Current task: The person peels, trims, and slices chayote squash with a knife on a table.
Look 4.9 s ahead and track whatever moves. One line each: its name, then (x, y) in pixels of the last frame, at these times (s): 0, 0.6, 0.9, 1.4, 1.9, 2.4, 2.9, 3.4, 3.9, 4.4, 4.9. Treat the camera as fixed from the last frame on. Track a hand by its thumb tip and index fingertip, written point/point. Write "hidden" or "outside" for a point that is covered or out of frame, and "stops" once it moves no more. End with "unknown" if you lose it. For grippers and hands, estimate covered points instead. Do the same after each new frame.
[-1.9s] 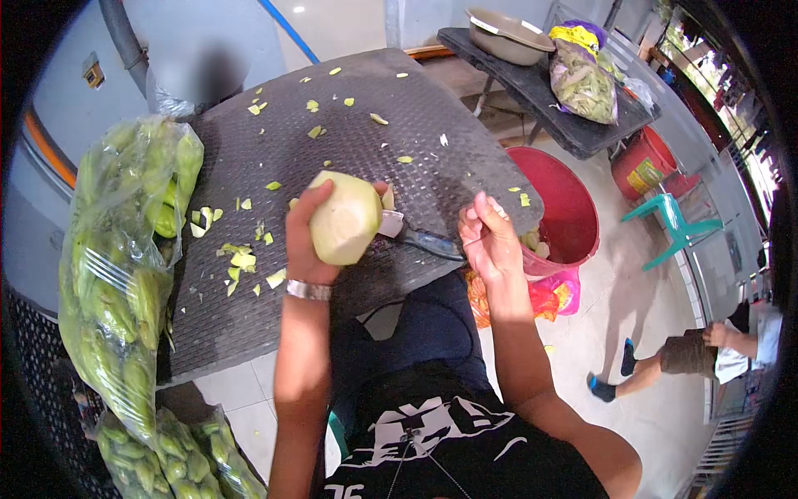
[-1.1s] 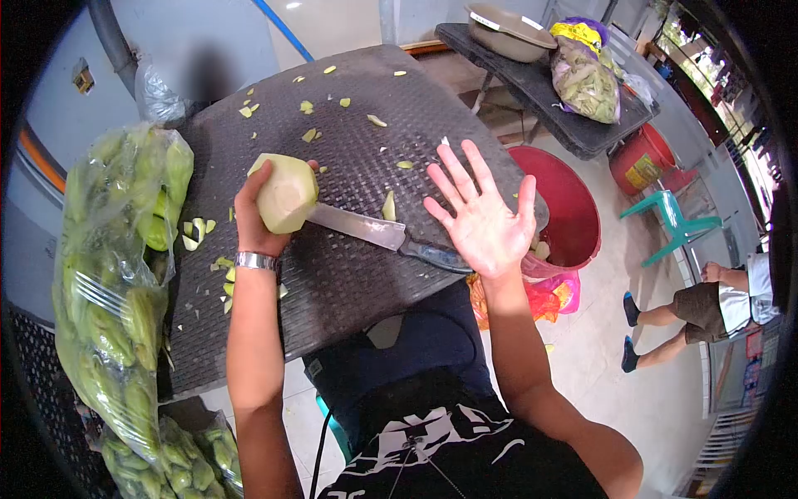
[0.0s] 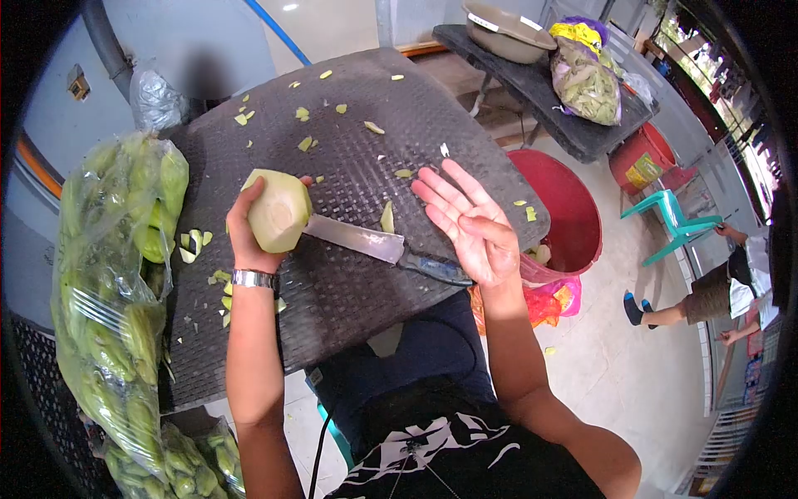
peeled pale chayote half: (278, 211) (299, 230) (298, 248) (298, 248) (298, 248) (298, 248) (298, 248) (298, 248) (316, 243) (296, 249) (291, 244)
large knife with black handle: (387, 247) (387, 247) (387, 247) (387, 247) (387, 247) (387, 247) (387, 247) (378, 242) (381, 242) (403, 221) (403, 217)
left hand: (254, 179)/(282, 178) (294, 200)/(300, 209) (299, 215)/(283, 208) (437, 242)/(426, 230) (407, 258)/(395, 250) (300, 245)/(289, 242) (401, 319)/(404, 278) (255, 250)/(329, 223) (334, 261)/(309, 213) (313, 265)/(283, 214) (307, 246)/(294, 211)
right hand: (468, 217)/(446, 167) (511, 193)/(446, 157) (532, 181)/(439, 152) (524, 187)/(429, 151) (503, 189)/(405, 163) (508, 192)/(418, 173) (450, 210)/(420, 186) (400, 281)/(407, 237) (403, 274)/(407, 241) (426, 251)/(437, 223) (422, 246)/(438, 221)

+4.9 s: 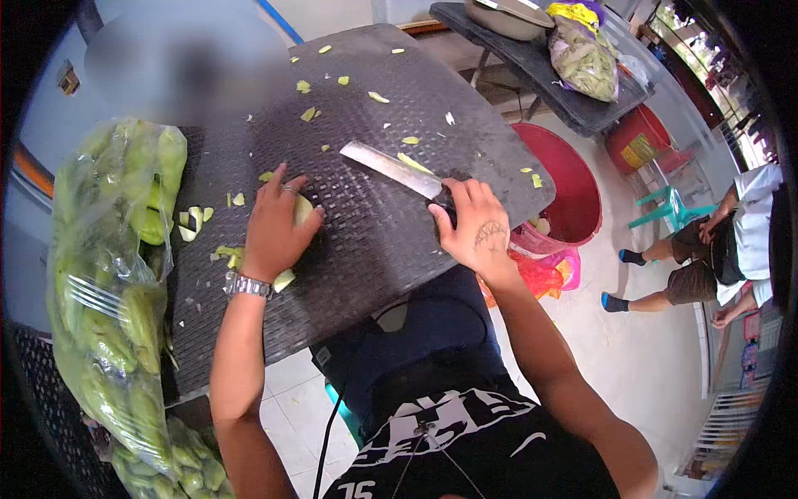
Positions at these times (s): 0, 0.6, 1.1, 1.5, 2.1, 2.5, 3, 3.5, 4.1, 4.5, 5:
peeled pale chayote half: (299, 212) (289, 216) (289, 232) (290, 248) (292, 275) (315, 279) (318, 275) (262, 266) (272, 274) (267, 273) (248, 285)
large knife with black handle: (416, 180) (418, 186) (413, 188) (407, 170) (395, 137) (384, 198) (348, 215) (358, 238) (355, 291) (361, 295) (389, 272)
left hand: (317, 213)/(302, 178) (315, 214)/(283, 195) (296, 262)/(287, 183) unknown

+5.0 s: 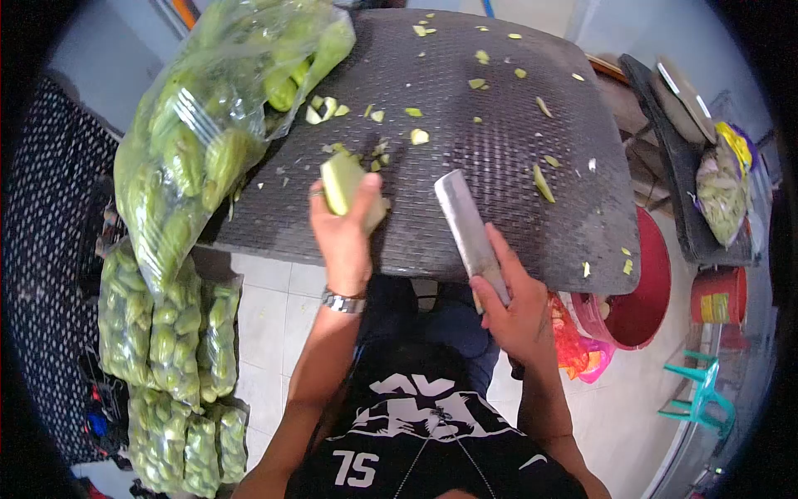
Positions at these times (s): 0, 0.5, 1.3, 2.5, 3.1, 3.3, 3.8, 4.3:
peeled pale chayote half: (349, 190) (374, 206) (436, 273) (408, 51) (396, 186) (426, 208) (447, 228) (430, 181)
large knife with black handle: (480, 256) (471, 266) (482, 173) (422, 22) (418, 101) (447, 122) (535, 140) (522, 230)
left hand: (373, 175)/(346, 170) (319, 182)/(377, 165) (429, 247)/(463, 239) (383, 39)/(419, 46) (379, 164)/(423, 149) (413, 185)/(456, 175) (446, 204)/(477, 194) (390, 141)/(439, 135)
right hand: (480, 282)/(494, 233) (474, 300)/(488, 241) (479, 178)/(481, 172) (497, 305)/(499, 314) (514, 324)/(520, 325) (561, 327)/(551, 332) (535, 149)/(529, 139) (520, 264)/(538, 210)

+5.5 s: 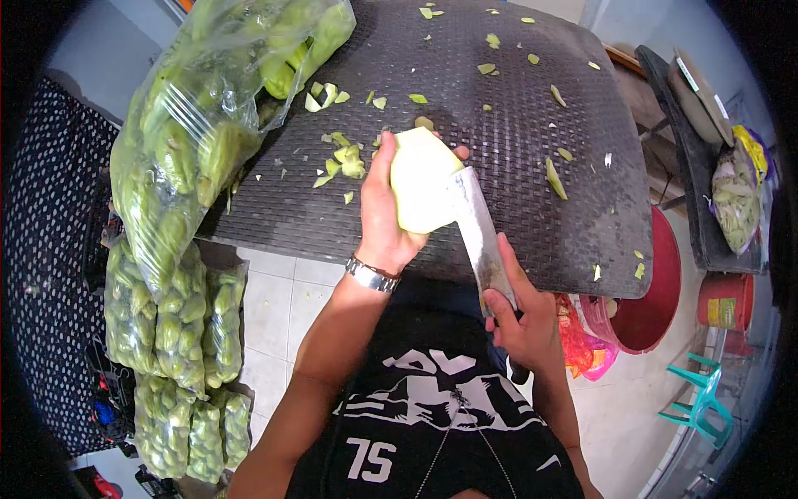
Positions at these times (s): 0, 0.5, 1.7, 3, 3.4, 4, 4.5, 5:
peeled pale chayote half: (425, 180) (429, 181) (397, 161) (415, 176) (394, 165) (397, 178) (393, 176) (407, 194)
large knife with black handle: (486, 259) (485, 258) (508, 247) (446, 231) (449, 228) (436, 222) (464, 200) (494, 186)
left hand: (382, 134)/(435, 133) (391, 134)/(444, 138) (347, 131)/(394, 124) (353, 155)/(406, 136) (336, 141)/(388, 121) (336, 153)/(388, 135) (367, 151)/(391, 140) (369, 165)/(402, 157)
right hand: (489, 295)/(500, 238) (488, 293)/(499, 235) (500, 286)/(511, 238) (467, 268)/(462, 225) (471, 276)/(465, 231) (456, 268)/(453, 225) (480, 252)/(496, 205) (469, 209)/(496, 155)

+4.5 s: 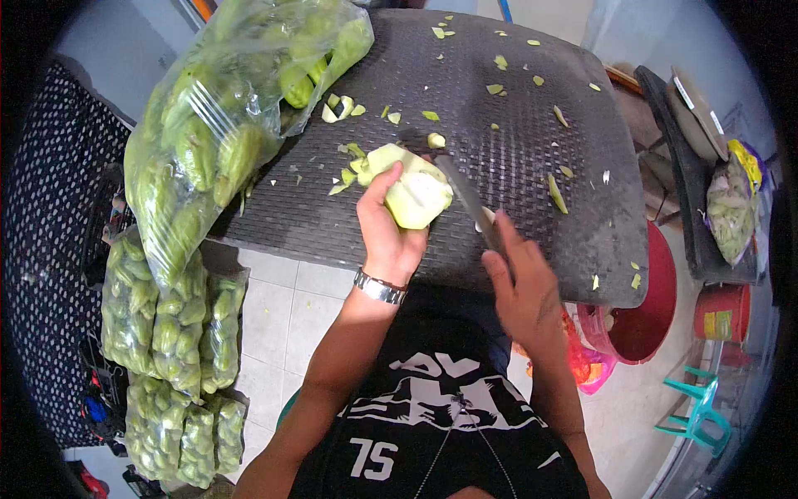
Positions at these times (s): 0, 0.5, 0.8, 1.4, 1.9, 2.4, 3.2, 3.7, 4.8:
peeled pale chayote half: (410, 186) (423, 203) (438, 217) (424, 217) (401, 218) (629, 260) hidden hidden hidden
large knife with black handle: (476, 210) (506, 196) (524, 215) (524, 215) (524, 215) (524, 215) (524, 215) (522, 208) (466, 226)
white chayote seed piece: (484, 221) (484, 221) (484, 221) (485, 218) (413, 100) stops
left hand: (387, 161)/(410, 152) (390, 174)/(420, 169) (407, 186)/(431, 181) (393, 186)/(416, 181) (361, 187)/(386, 181) (449, 191)/(467, 190) (319, 102)/(308, 98) (312, 70)/(298, 82) (441, 217)/(427, 177)
right hand: (490, 258)/(505, 216) (482, 217)/(507, 169) (500, 195)/(503, 180) (484, 234)/(491, 204) (438, 172)/(442, 156) (641, 277)/(636, 266) (676, 276)/(676, 269) (521, 255)/(546, 221) (480, 272)/(508, 247)

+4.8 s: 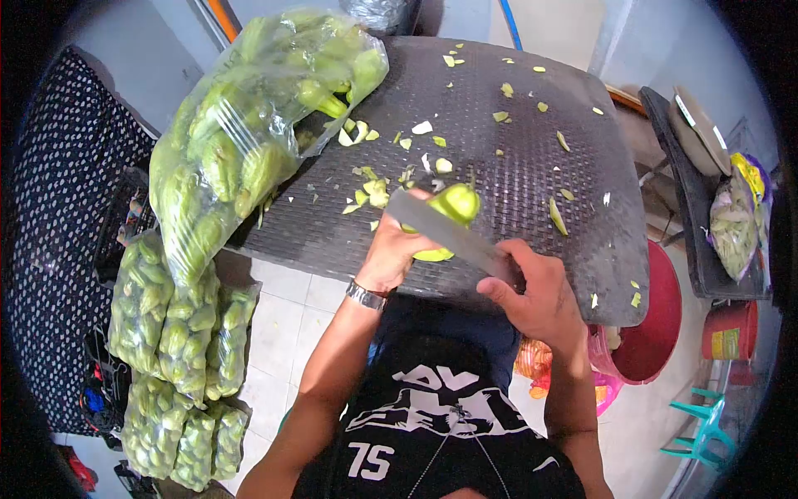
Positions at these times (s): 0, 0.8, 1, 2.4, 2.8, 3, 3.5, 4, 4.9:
large knife with black handle: (464, 242) (448, 264) (489, 206) (507, 241) (512, 243) (512, 243) (512, 243) (505, 236) (446, 254)
green unpeeled chayote: (446, 217) (443, 238) (440, 267) (399, 246) (389, 245) (392, 252) (387, 248) (389, 246) (436, 254)
chayote end piece with stem: hidden (465, 234) (456, 309) (456, 309) (456, 309) (457, 315) (460, 334) (404, 100) (404, 100)
left hand: (443, 236)/(433, 200) (447, 264)/(439, 230) (448, 297)/(445, 238) (377, 238)/(425, 217) (361, 235)/(417, 211) (364, 242)/(420, 218) (355, 225)/(401, 216) (369, 236)/(414, 223) (455, 292)/(439, 227)
right hand: (476, 284)/(504, 263) (463, 288)/(501, 263) (502, 230)/(526, 238) (520, 254)/(542, 232) (458, 334)/(462, 328) (446, 313)/(447, 302) (462, 334)/(464, 327) (508, 266)/(527, 234) (471, 299)/(478, 244)

